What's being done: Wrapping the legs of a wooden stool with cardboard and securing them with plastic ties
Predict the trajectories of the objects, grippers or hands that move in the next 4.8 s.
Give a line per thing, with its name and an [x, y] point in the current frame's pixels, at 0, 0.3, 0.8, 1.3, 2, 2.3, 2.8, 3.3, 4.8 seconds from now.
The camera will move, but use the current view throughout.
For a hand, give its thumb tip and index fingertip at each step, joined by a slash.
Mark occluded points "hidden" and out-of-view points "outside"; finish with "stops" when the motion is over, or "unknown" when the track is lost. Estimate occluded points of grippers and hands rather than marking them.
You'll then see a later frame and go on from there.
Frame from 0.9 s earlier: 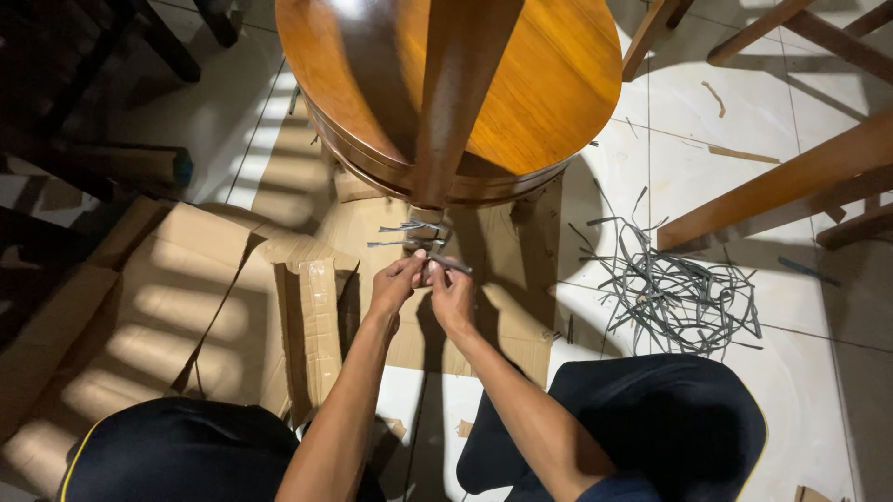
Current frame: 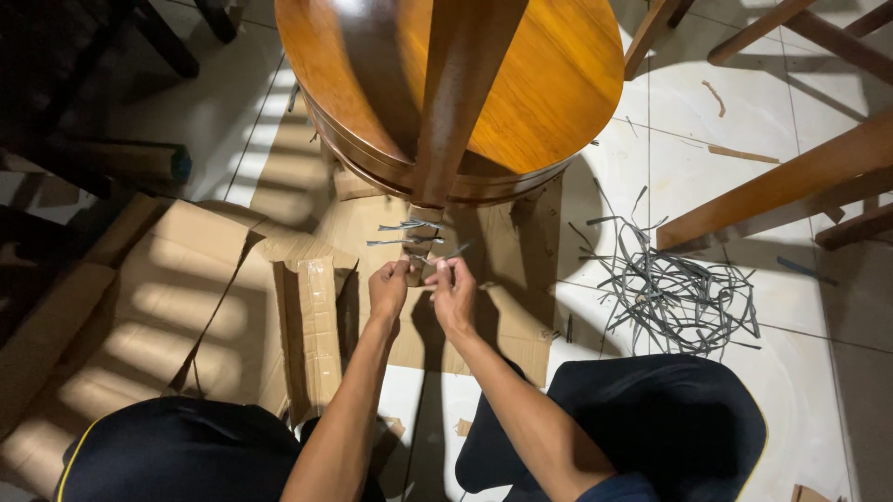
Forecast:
right hand: [441, 262]/[433, 265] [449, 259]/[442, 262] [436, 262]/[435, 260] [430, 266]/[422, 262] [428, 267]/[414, 257] [423, 262]/[416, 258] stops

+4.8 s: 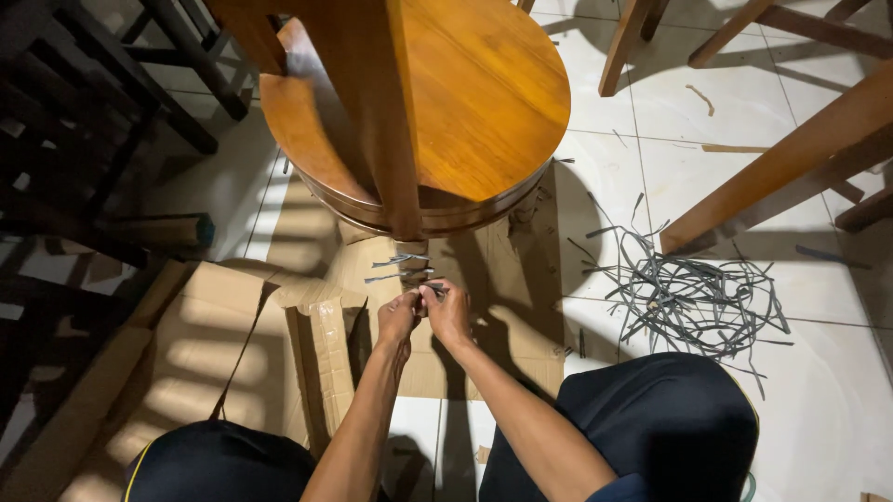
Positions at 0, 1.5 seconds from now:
left hand: [417, 292]/[421, 295] [395, 291]/[394, 293]

